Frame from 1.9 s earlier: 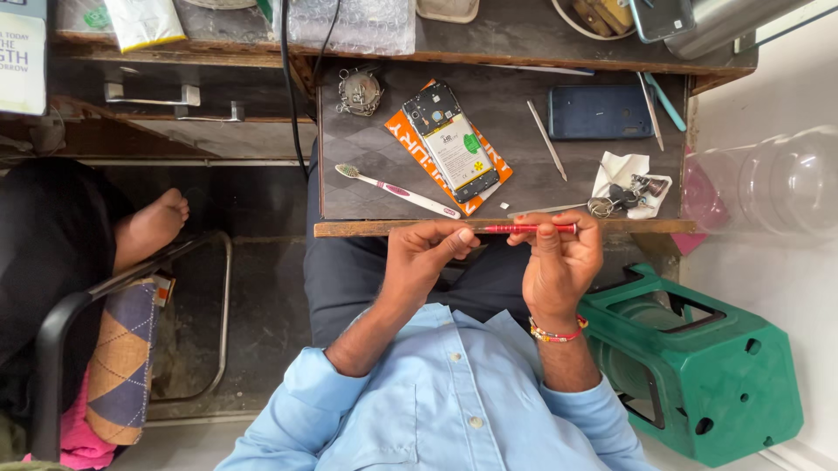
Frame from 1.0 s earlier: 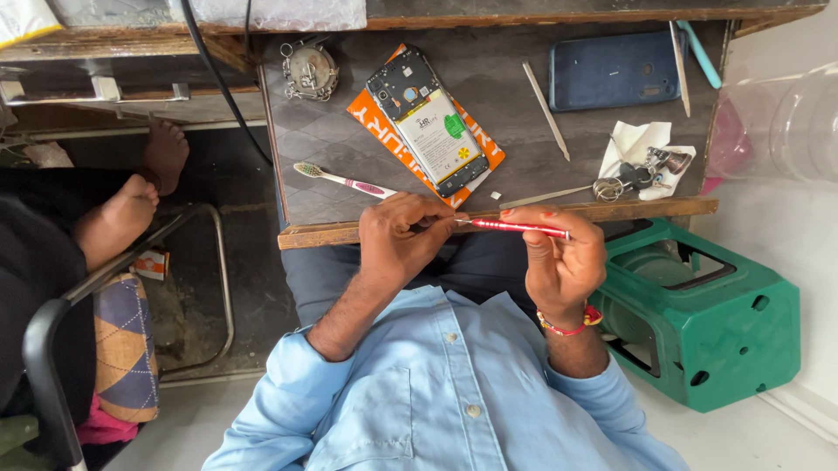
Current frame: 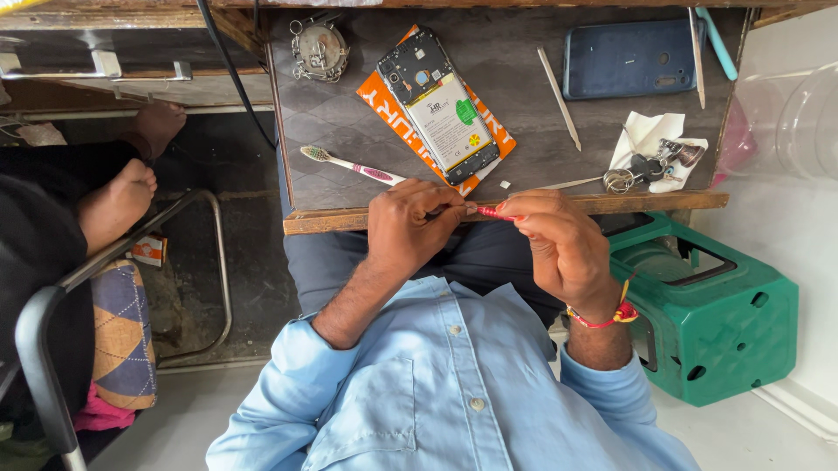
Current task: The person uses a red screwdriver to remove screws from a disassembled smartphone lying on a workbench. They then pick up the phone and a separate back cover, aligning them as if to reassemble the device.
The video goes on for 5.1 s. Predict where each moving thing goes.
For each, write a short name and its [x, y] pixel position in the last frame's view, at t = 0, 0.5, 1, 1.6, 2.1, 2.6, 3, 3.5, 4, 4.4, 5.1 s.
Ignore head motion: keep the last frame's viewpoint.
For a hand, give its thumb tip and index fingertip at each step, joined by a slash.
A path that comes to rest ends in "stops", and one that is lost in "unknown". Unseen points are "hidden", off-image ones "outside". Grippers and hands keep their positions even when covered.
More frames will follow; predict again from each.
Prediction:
red screwdriver: [508, 215] [505, 209] [549, 165] [524, 159] [516, 156] [509, 155] [516, 148] [500, 149] [501, 147] [496, 149] [505, 148]
left hand: [471, 208]/[457, 206] [468, 203]/[458, 204] [475, 203]/[464, 183] [478, 201]/[463, 178] [478, 201]/[465, 178] [478, 200]/[465, 177] [478, 199]/[466, 179] [473, 199]/[462, 169] stops
right hand: [521, 221]/[523, 216] [516, 215]/[520, 213] [574, 165]/[577, 164] [539, 157]/[537, 156] [534, 157]/[534, 156] [525, 158]/[527, 154] [528, 145]/[539, 151] [505, 148]/[520, 140] [502, 172]/[527, 143] [492, 162]/[527, 149] [499, 157]/[531, 144]

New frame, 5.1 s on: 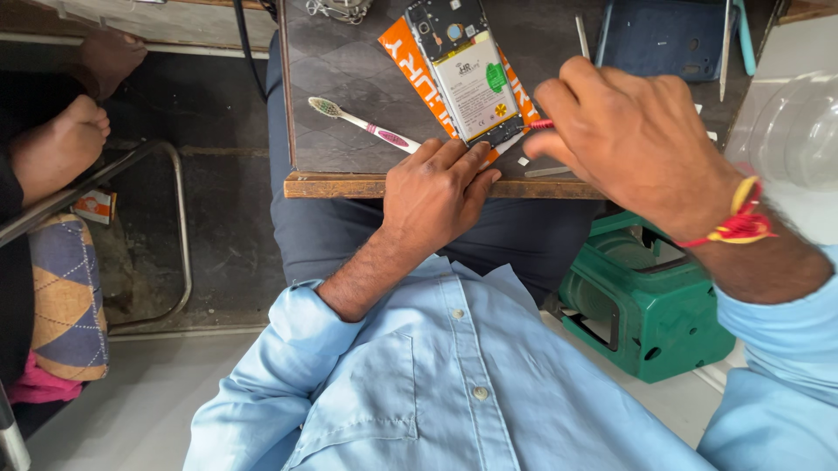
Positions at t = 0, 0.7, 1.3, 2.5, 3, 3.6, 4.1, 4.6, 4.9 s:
red screwdriver: [545, 124] [603, 146] [589, 203] [672, 89] [668, 85] [629, 147] [566, 165] [564, 159] [564, 158]
left hand: [495, 175]/[485, 143] [499, 176]/[490, 143] [532, 179]/[528, 176] [469, 143]/[461, 131] stops
right hand: [536, 134]/[574, 123] [598, 146]/[622, 153] [592, 206]/[599, 205] [660, 92]/[676, 91] [656, 83]/[672, 81] [634, 145]/[640, 143] [569, 160]/[575, 161] [568, 155]/[572, 157] [568, 154]/[572, 156]

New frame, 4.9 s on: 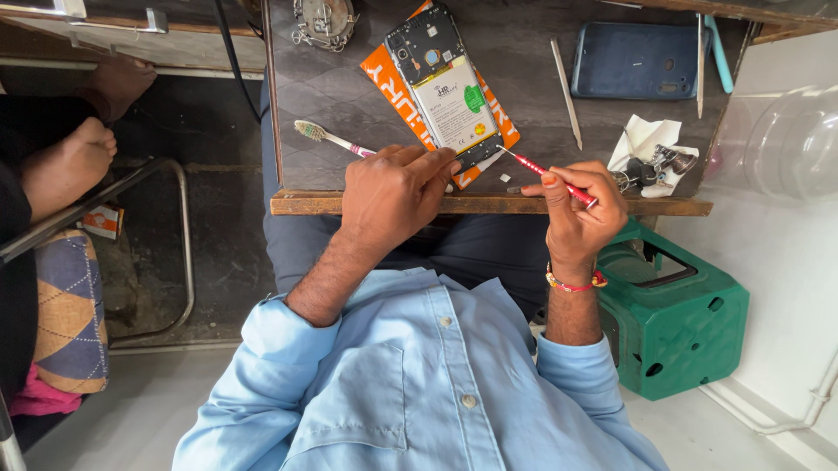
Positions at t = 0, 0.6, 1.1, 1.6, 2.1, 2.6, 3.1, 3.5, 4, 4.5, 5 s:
red screwdriver: [547, 175] [545, 175] [544, 176] [541, 178] [541, 178] [522, 157] [509, 144] [510, 142] [512, 142] [506, 140] [514, 138]
left hand: [452, 168]/[449, 155] [475, 173]/[474, 149] [476, 171]/[470, 150] stops
right hand: [550, 171]/[555, 173] [546, 172]/[553, 174] [543, 173]/[552, 173] [536, 176]/[548, 176] [536, 176]/[546, 176] [527, 173]/[533, 166] [508, 153]/[542, 151] [517, 142]/[539, 141] [520, 144]/[542, 141] [509, 144]/[557, 140] [516, 143]/[567, 135]

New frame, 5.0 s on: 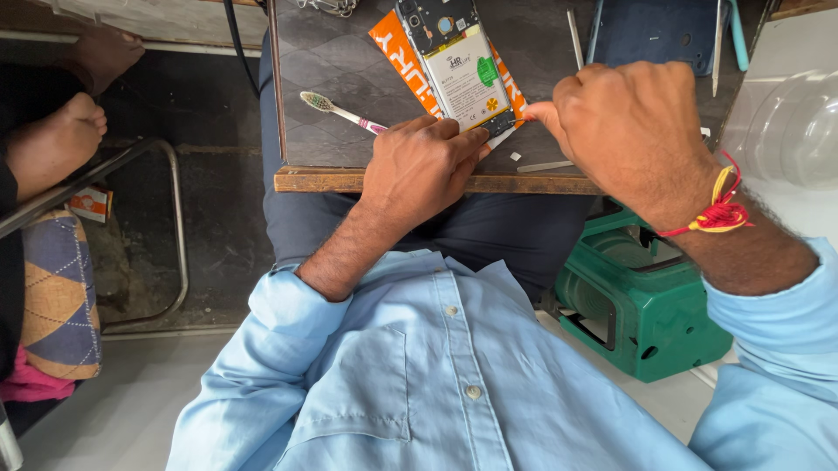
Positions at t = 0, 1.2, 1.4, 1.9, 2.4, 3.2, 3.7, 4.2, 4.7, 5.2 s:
red screwdriver: [528, 118] [524, 115] [523, 114] [521, 118] [541, 116] [611, 176] [561, 134] [558, 133] [550, 131] [525, 123]
right hand: [530, 123]/[583, 115] [543, 133]/[543, 127] [525, 133]/[566, 117] [528, 124]/[573, 114] [538, 108]/[597, 115] [612, 181]/[617, 168] [563, 139]/[598, 120] [557, 138]/[593, 118] [538, 137]/[560, 121] [526, 132]/[578, 118]

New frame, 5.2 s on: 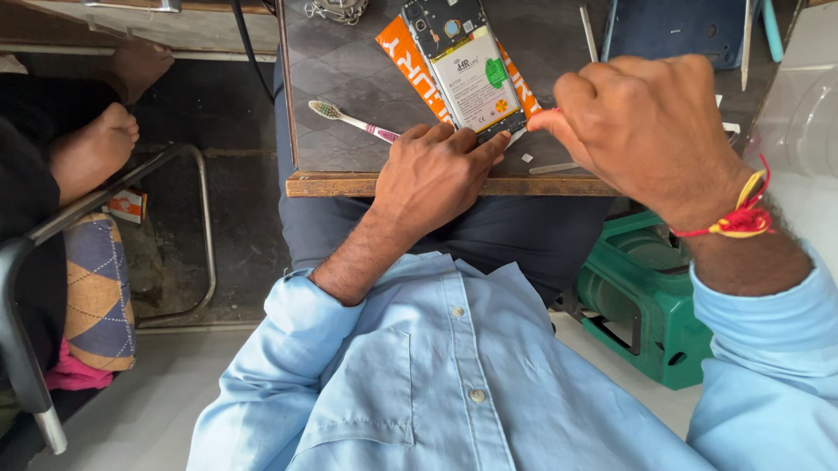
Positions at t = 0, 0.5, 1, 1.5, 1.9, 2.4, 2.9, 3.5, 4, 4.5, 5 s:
red screwdriver: [534, 123] [542, 119] [539, 118] [556, 115] [587, 140] [538, 189] [570, 190] [529, 192] [528, 191] [526, 190] [534, 185]
left hand: [495, 161]/[500, 134] [496, 161]/[501, 134] [495, 162]/[500, 135] [494, 160]/[500, 133] [492, 159]/[485, 127] [487, 188]/[485, 168] [487, 181]/[474, 171] [478, 174]/[471, 169] [474, 175]/[473, 169] [475, 174]/[470, 168] [483, 176]/[469, 166]
right hand: [536, 132]/[589, 116] [538, 121]/[576, 112] [533, 115]/[587, 116] [548, 108]/[598, 112] [597, 127]/[609, 150] [545, 184]/[544, 199] [577, 194]/[590, 186] [535, 199]/[552, 196] [532, 197]/[550, 194] [531, 195]/[539, 198] [533, 191]/[552, 196]

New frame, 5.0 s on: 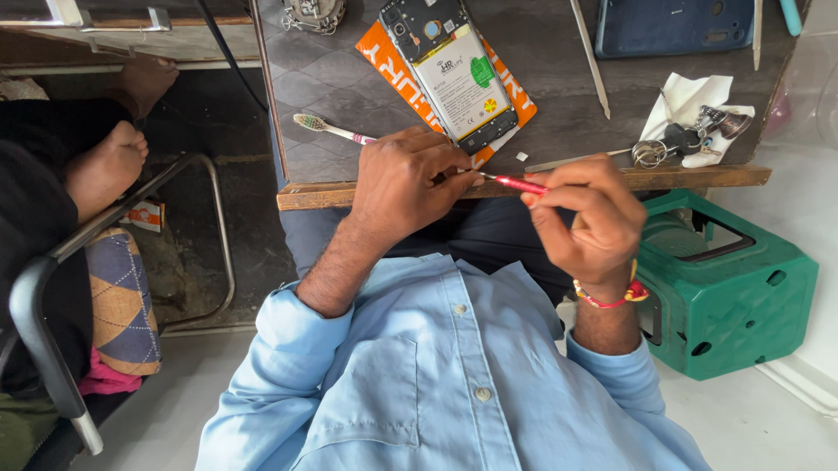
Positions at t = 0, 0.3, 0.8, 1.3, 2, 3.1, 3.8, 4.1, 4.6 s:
red screwdriver: [528, 187] [562, 158] [543, 153] [537, 151] [533, 146] [509, 135] [493, 134] [510, 131] [508, 136]
left hand: [476, 177]/[461, 167] [478, 173]/[462, 164] [474, 173]/[462, 164] [473, 172]/[464, 162] [473, 170]/[462, 161] [472, 169]/[467, 141] stops
right hand: [527, 193]/[547, 199] [571, 165]/[582, 172] [554, 158]/[557, 168] [550, 155]/[552, 165] [550, 152]/[551, 162] [500, 153]/[521, 136] [492, 147]/[551, 144] [505, 148]/[563, 148] [489, 142]/[540, 147]

